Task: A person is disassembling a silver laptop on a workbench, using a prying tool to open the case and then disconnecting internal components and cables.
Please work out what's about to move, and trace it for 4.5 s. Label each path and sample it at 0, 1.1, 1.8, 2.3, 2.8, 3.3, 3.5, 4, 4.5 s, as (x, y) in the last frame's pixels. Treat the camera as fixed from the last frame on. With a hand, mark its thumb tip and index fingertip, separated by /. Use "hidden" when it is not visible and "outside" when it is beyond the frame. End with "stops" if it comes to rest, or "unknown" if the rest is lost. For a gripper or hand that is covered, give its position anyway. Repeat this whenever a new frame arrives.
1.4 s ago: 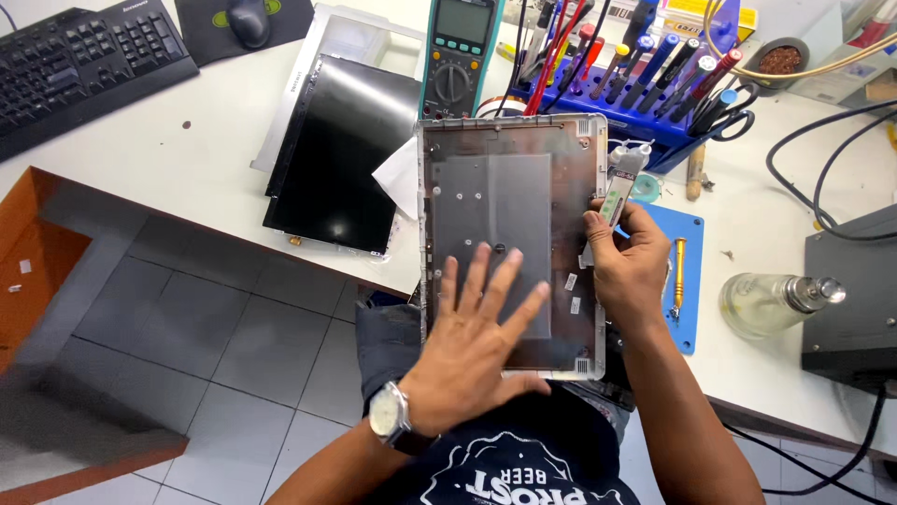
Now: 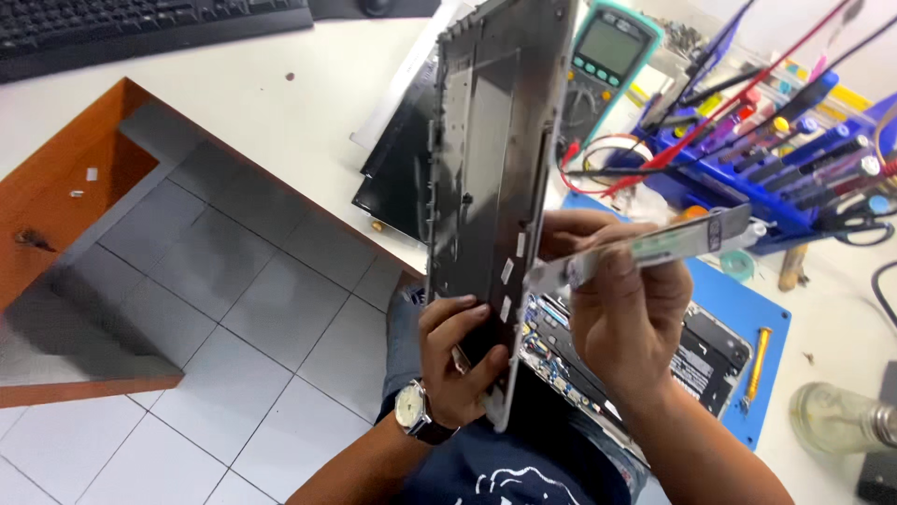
silver laptop bottom cover: (498, 196) (430, 136) stops
opened laptop with black battery: (638, 358) (638, 358) (638, 358) (638, 358) (615, 348) (609, 347) (608, 346) (591, 342) (599, 353)
flat metal prying tool: (645, 250) (520, 165) (514, 164) (528, 178) (694, 272) (777, 367) (746, 371) (641, 279) (638, 252)
left hand: (498, 351)/(482, 316) (380, 179)/(365, 172) (481, 248)/(466, 183) (475, 251)/(461, 190) (584, 304)/(587, 252) (611, 338)/(602, 279) (624, 305)/(597, 246) (612, 303)/(596, 268) (598, 296)/(604, 269)
right hand: (615, 252)/(577, 248) (504, 172)/(502, 175) (485, 162)/(481, 169) (507, 176)/(505, 171) (660, 274)/(658, 257) (759, 367)/(748, 346) (750, 388)/(746, 369) (652, 286)/(657, 274) (644, 264)/(637, 266)

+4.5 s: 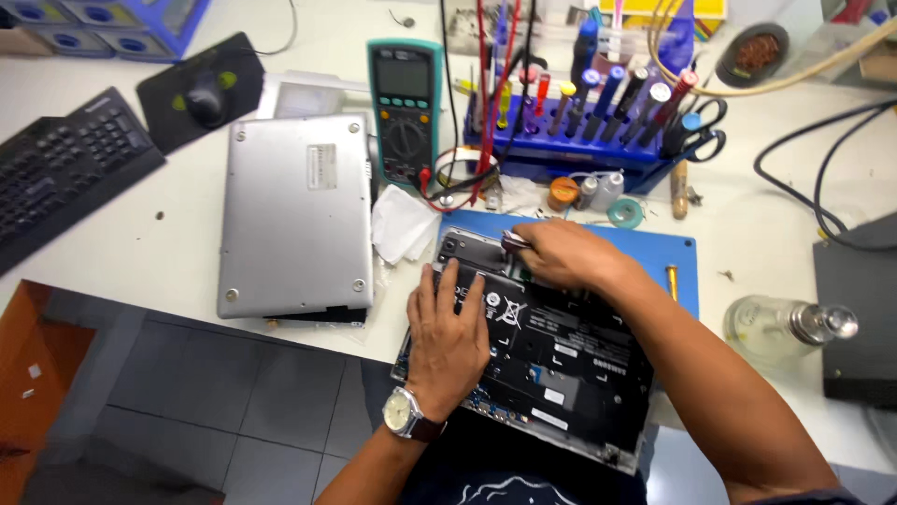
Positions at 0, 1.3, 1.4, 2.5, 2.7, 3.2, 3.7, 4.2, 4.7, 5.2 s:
opened laptop with black battery: (530, 348) (511, 321) (494, 329) (527, 332) (533, 319) (521, 322) (529, 314) (527, 316) (527, 319) (524, 312)
flat metal prying tool: (516, 244) (642, 265) (627, 280) (646, 315) (643, 315) (622, 314) (640, 316) (629, 319) (622, 297) (673, 263)
left hand: (480, 309)/(480, 280) (458, 296)/(405, 244) (440, 281)/(389, 237) (576, 252)/(589, 235) (583, 248)/(598, 233) (572, 262)/(563, 237) (589, 249)/(578, 235) (585, 250)/(569, 244) (586, 247)/(560, 243) (583, 246)/(561, 246)
right hand: (523, 254)/(524, 256) (617, 254)/(604, 282) (599, 274)/(583, 297) (651, 319)/(639, 286) (656, 320)/(646, 291) (647, 336)/(642, 301) (648, 334)/(652, 310) (643, 339)/(650, 303) (641, 313)/(645, 309) (669, 265)/(683, 242)

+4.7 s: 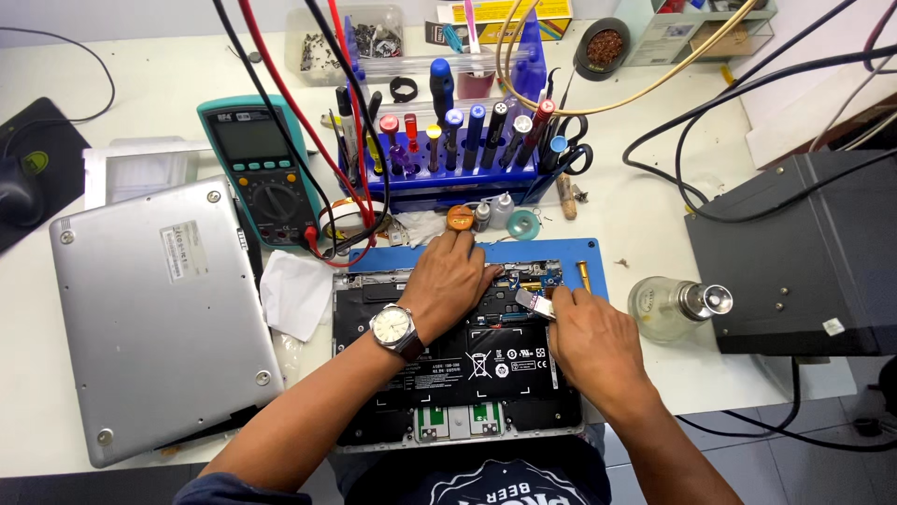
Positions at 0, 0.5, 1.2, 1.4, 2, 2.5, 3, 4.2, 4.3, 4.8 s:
flat metal prying tool: (541, 304) (584, 266) (584, 245) (594, 245) stops
left hand: (497, 267)/(472, 266) (493, 267)/(474, 270) (493, 267)/(475, 271) (493, 269)/(477, 267) (519, 291)/(516, 289) (532, 293)/(525, 294) (533, 289)/(524, 283) (502, 279)/(515, 266) (502, 280)/(515, 267) (497, 280)/(500, 267)
right hand: (560, 320)/(563, 314) (573, 275)/(581, 246) (580, 269)/(580, 249) (582, 311)/(589, 293) (581, 315)/(578, 292) (579, 318)/(586, 288) (559, 297)/(558, 275) (537, 282)/(532, 277) stops

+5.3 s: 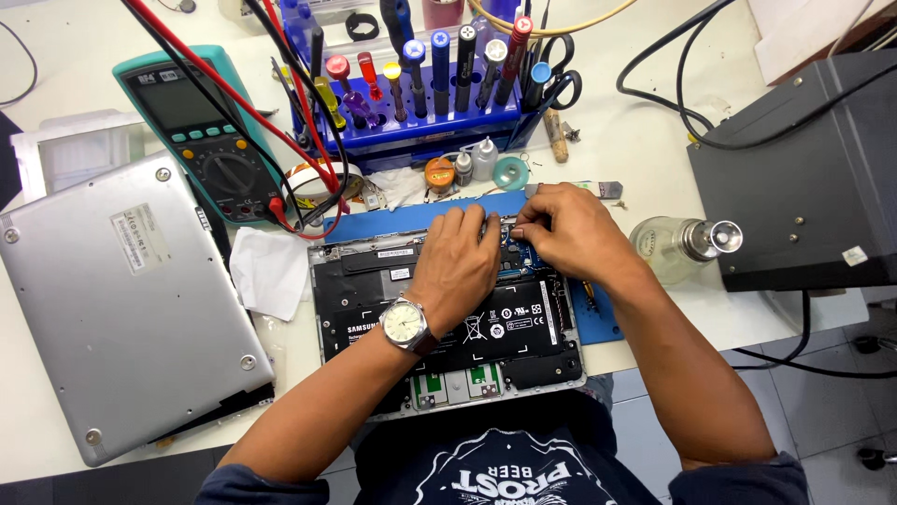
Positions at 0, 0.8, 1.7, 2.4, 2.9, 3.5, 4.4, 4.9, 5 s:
blue-handled tweezers: hidden hidden hidden hidden hidden (562, 91) (569, 208) (525, 238) (521, 237)
left hand: (494, 242)/(494, 222) (478, 235)/(485, 208) (507, 226)/(498, 223) (506, 230)/(503, 208) (507, 235)/(504, 214) (509, 239)/(505, 216) (507, 230)/(512, 219) (506, 243)/(507, 238) (505, 241)/(504, 226)
right hand: (518, 232)/(522, 230) (522, 218)/(521, 216) (529, 238)/(520, 213) (523, 205)/(531, 194) (560, 128)/(573, 109) (569, 80)/(565, 84) (623, 191)/(617, 195) (513, 259)/(512, 226) (516, 248)/(513, 218)

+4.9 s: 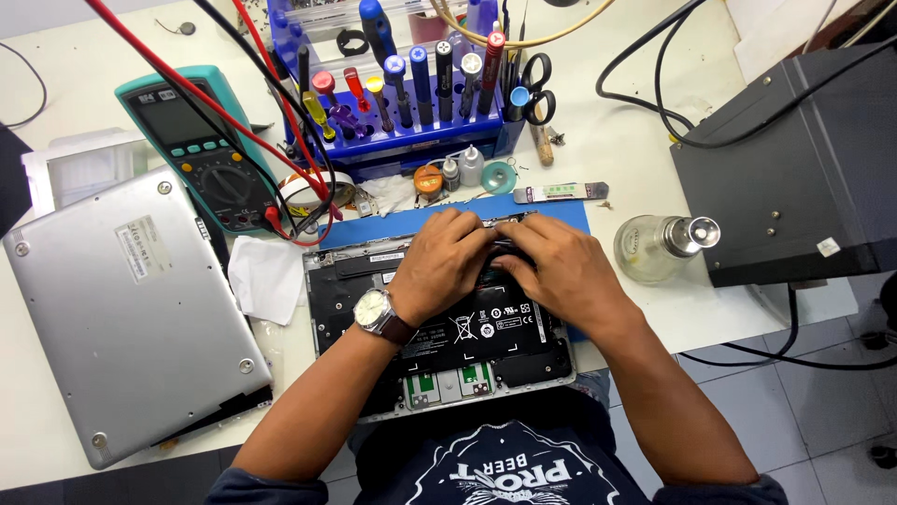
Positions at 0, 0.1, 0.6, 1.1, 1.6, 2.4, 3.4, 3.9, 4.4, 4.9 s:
left hand: (493, 245)/(494, 240) (492, 243)/(491, 229) (519, 320)/(492, 257) (512, 312)/(487, 251) stops
right hand: (499, 260)/(497, 228) (502, 250)/(499, 221) (520, 254)/(524, 243) (516, 252)/(523, 247) (517, 249)/(519, 243) (528, 244)/(518, 244) (524, 252)/(518, 251) (518, 257)/(517, 246) (517, 256)/(515, 241) (521, 253)/(515, 236)

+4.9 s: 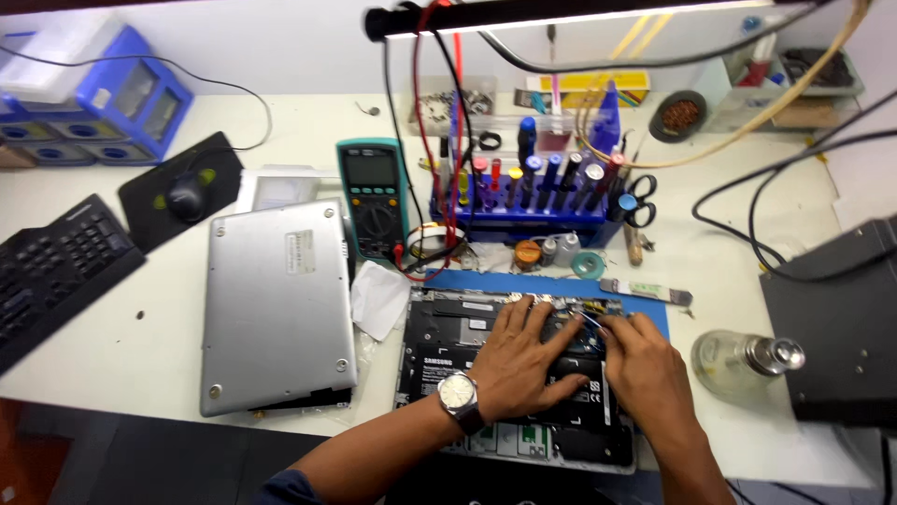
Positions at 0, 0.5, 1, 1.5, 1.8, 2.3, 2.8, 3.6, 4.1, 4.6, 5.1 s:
blue-handled tweezers: (594, 321) (606, 320) (600, 331) (593, 320) (597, 313) (595, 310) (597, 304) (595, 302) (597, 303) (604, 289) (605, 309)
left hand: (585, 381)/(580, 315) (587, 382)/(559, 318) (585, 380)/(561, 317) (584, 378)/(560, 318) (583, 380)/(560, 318) (583, 379)/(560, 317) (582, 380)/(561, 318) (583, 383)/(558, 321) (583, 382)/(557, 320) (584, 378)/(563, 310) (579, 327)/(568, 316)
right hand: (602, 335)/(597, 320) (614, 329)/(611, 322) (610, 343)/(607, 335) (607, 326)/(601, 317) (609, 325)/(605, 326) (614, 308)/(600, 309) (591, 308)/(600, 307) (582, 306)/(595, 302) (584, 307)/(598, 303) (599, 288)/(603, 289) (599, 314)/(608, 301)

